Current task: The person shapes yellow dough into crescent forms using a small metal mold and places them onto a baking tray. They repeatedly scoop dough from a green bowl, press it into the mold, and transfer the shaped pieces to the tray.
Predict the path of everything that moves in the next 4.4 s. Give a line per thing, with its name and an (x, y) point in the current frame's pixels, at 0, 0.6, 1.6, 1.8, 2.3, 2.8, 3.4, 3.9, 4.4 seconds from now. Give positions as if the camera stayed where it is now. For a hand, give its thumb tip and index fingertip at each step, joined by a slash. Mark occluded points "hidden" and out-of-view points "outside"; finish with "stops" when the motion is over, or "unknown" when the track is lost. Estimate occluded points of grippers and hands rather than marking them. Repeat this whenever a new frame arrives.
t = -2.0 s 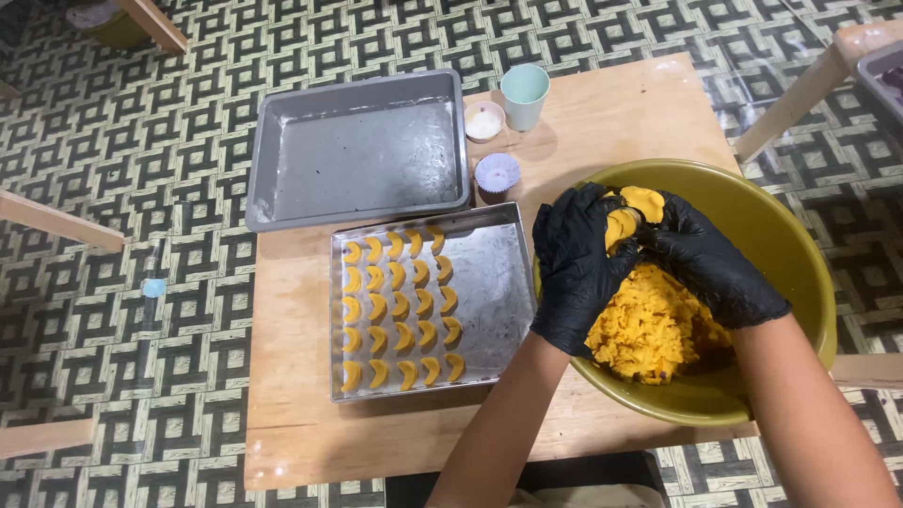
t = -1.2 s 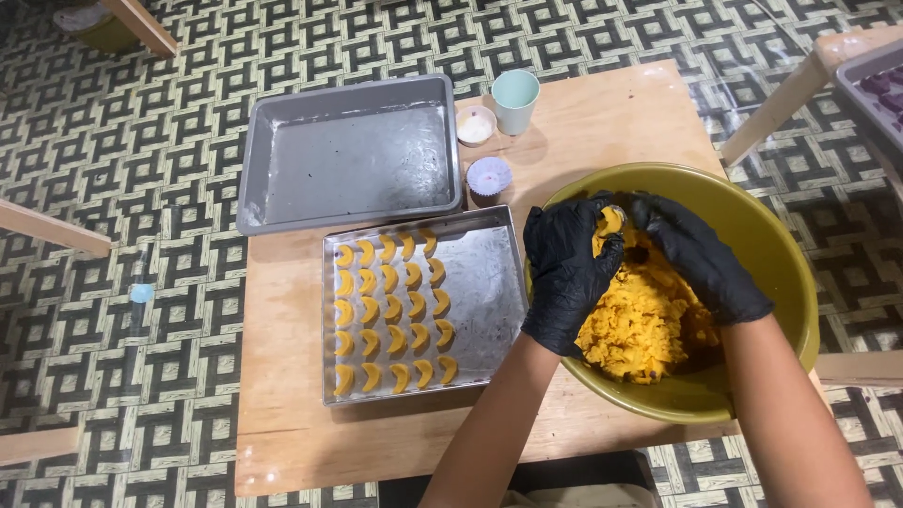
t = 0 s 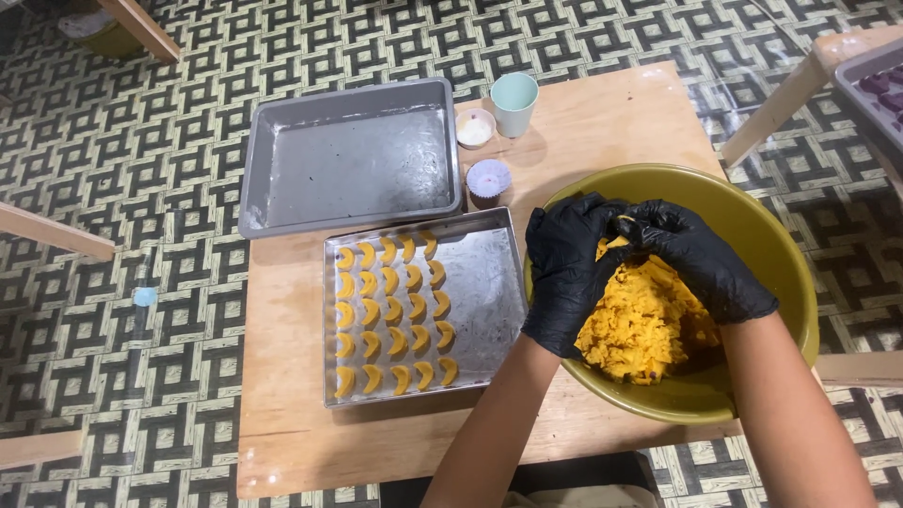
yellow dough crescent: (615, 243) (625, 247) (639, 233) (630, 225) (631, 221) (635, 225) (637, 232) (638, 228) (614, 233)
left hand: (629, 254)/(620, 202) (640, 251)/(625, 209) (646, 244)/(640, 204) (622, 237)/(627, 202) (620, 245)/(631, 201) (620, 247)/(632, 203) (635, 245)/(641, 207) (636, 255)/(639, 207) (633, 238)/(631, 214)
right hand: (623, 229)/(618, 212) (633, 229)/(620, 217) (652, 208)/(647, 205) (648, 205)/(638, 209) (621, 238)/(616, 227) (619, 241)/(606, 230) (617, 248)/(602, 239) (618, 220)/(611, 215) (639, 226)/(626, 222)

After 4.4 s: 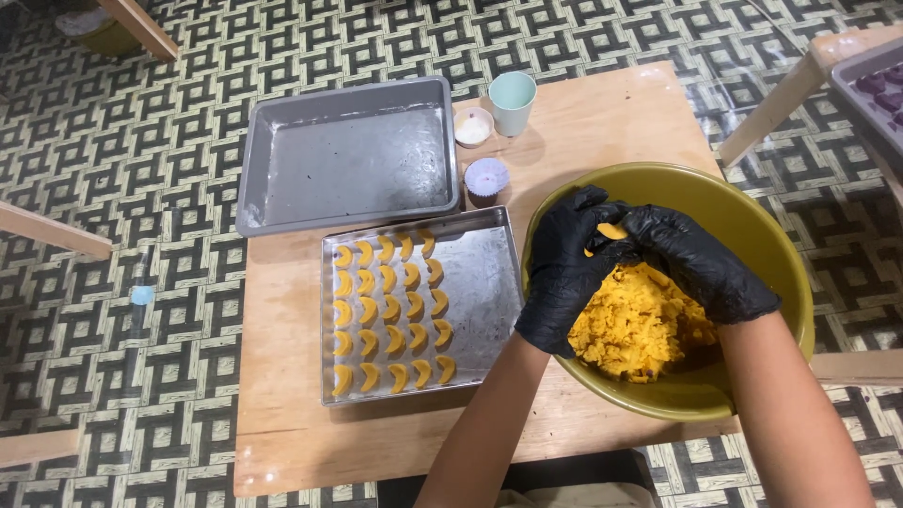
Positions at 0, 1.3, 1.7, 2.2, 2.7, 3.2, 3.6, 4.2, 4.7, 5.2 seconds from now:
right hand: (636, 225)/(623, 220) (642, 220)/(629, 211) (665, 231)/(647, 215) (633, 243)/(615, 221) (624, 245)/(602, 221) (632, 231)/(614, 221) (629, 232)/(613, 226) (623, 240)/(609, 229) (633, 240)/(616, 225) (654, 232)/(630, 219)

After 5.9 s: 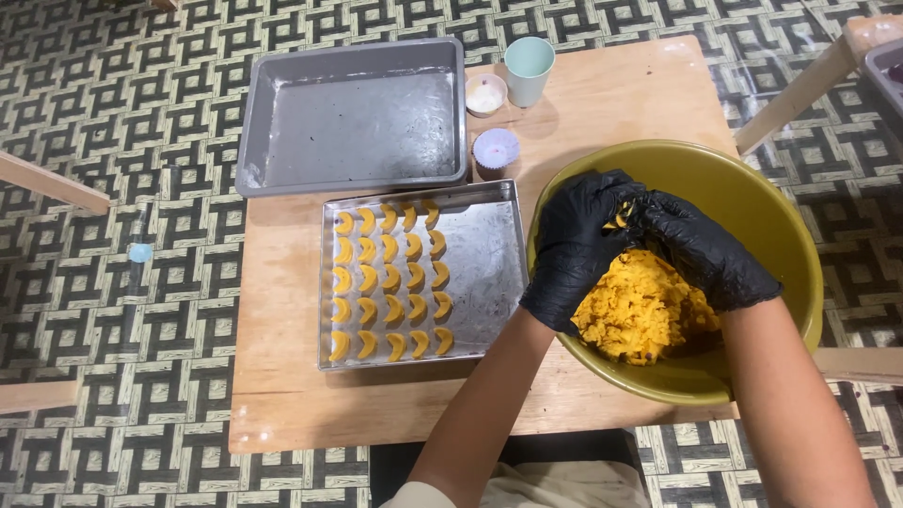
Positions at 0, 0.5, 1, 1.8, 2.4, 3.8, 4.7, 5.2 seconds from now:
small metal crescent mold: (621, 214) (622, 211) (599, 192) (423, 250) (251, 313) (260, 308) (453, 235) (628, 170)
yellow dough crescent: (621, 219) (624, 214) (630, 202) (673, 172) (425, 254) (446, 212) (458, 207) (458, 207)
left hand: (640, 224)/(641, 188) (643, 224)/(638, 181) (625, 192)/(611, 164) (446, 238)/(421, 215) (268, 290)/(239, 293) (279, 287)/(252, 288) (288, 251)/(258, 236) (659, 183)/(641, 140)
right hand: (640, 214)/(622, 200) (651, 214)/(633, 196) (665, 199)/(643, 185) (670, 185)/(675, 176) (429, 258)/(441, 234) (451, 202)/(457, 191) (696, 212)/(696, 166) (610, 225)/(616, 190)

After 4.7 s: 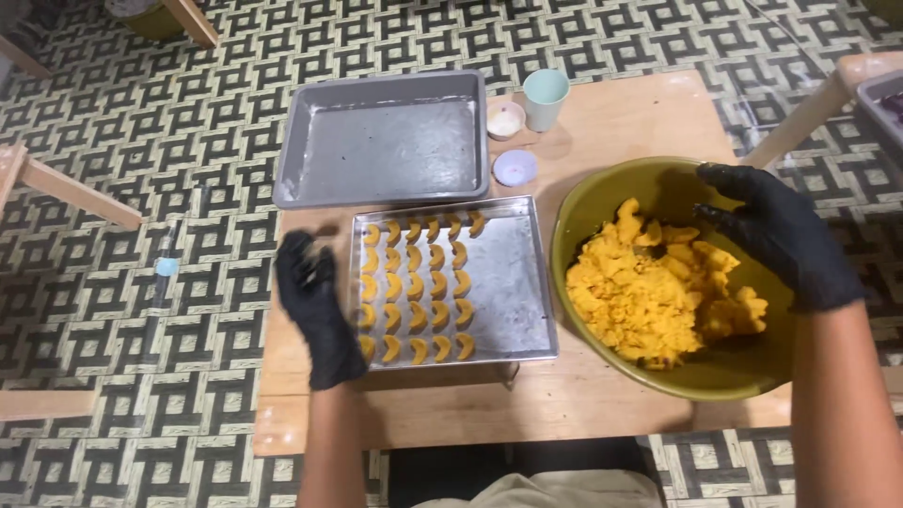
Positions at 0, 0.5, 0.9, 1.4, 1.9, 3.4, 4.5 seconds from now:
small metal crescent mold: (478, 241) (640, 180) (625, 179) (620, 184) (625, 174) (626, 180) (621, 182)
lump of yellow dough: hidden hidden hidden (649, 223) (632, 245) (671, 208) (672, 193)
left hand: (328, 251)/(303, 236) (670, 192)/(652, 154) (648, 166)/(634, 149) (652, 183)/(634, 156) (653, 178)/(641, 159) (646, 187)/(635, 160) (646, 184)/(635, 159)
right hand: (705, 216)/(703, 175) (623, 238)/(627, 207) (621, 249)/(621, 223) (618, 238)/(625, 199) (620, 260)/(615, 219) (660, 170)/(657, 175) (681, 159)/(655, 165)

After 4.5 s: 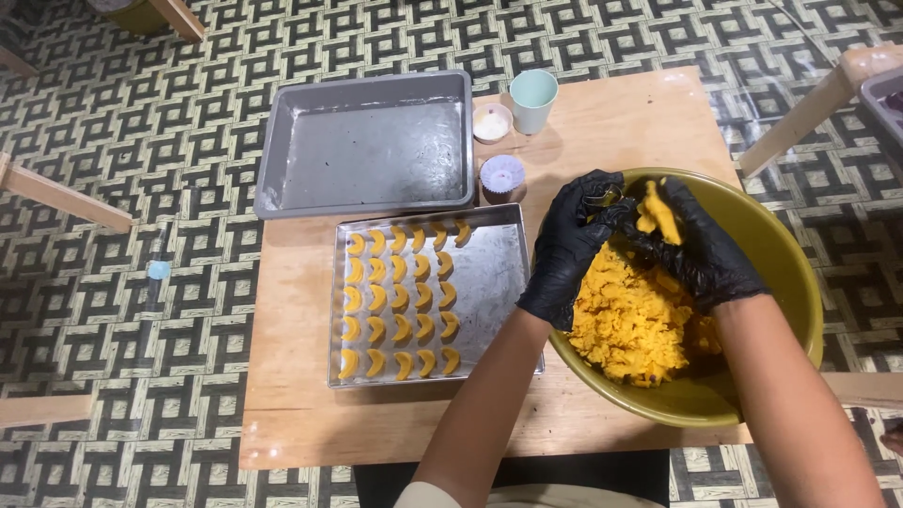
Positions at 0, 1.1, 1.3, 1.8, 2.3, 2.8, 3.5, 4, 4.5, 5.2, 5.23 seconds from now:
lump of yellow dough: (656, 213) (667, 196) (660, 209) (663, 217) (663, 213) (654, 218) (666, 209) (647, 193) (667, 212) (670, 193) (670, 190)
left hand: (627, 207)/(617, 179) (620, 207)/(614, 186) (607, 206)/(609, 187) (631, 213)/(613, 176) (628, 210)/(612, 175) (630, 214)/(620, 182) (623, 213)/(613, 180) (621, 211)/(620, 184) (614, 210)/(616, 188) (628, 208)/(618, 183) (628, 208)/(618, 183)
right hand: (665, 179)/(639, 182) (660, 180)/(649, 185) (664, 176)/(648, 176) (656, 175)/(637, 186) (666, 176)/(646, 175) (679, 186)/(649, 197) (666, 179)/(649, 185) (663, 176)/(643, 177) (665, 174)/(653, 182) (688, 180)/(664, 157) (687, 180)/(665, 154)

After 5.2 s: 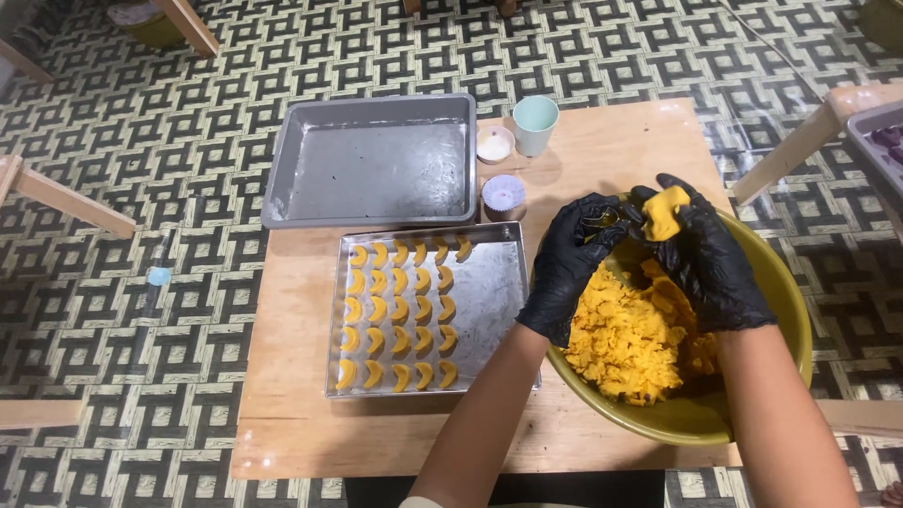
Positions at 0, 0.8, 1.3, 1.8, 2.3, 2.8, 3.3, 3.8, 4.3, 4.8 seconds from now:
lump of yellow dough: (665, 213) (682, 231) (684, 218) (666, 209) (698, 227) (669, 205) (697, 223) (681, 222) (664, 226) (684, 246)
right hand: (681, 204)/(660, 180) (708, 193)/(681, 209) (713, 189)/(674, 194) (683, 201)/(657, 199) (709, 188)/(697, 210) (682, 204)/(680, 216) (714, 187)/(685, 207) (718, 187)/(673, 191) (685, 203)/(665, 211) (703, 191)/(664, 215)

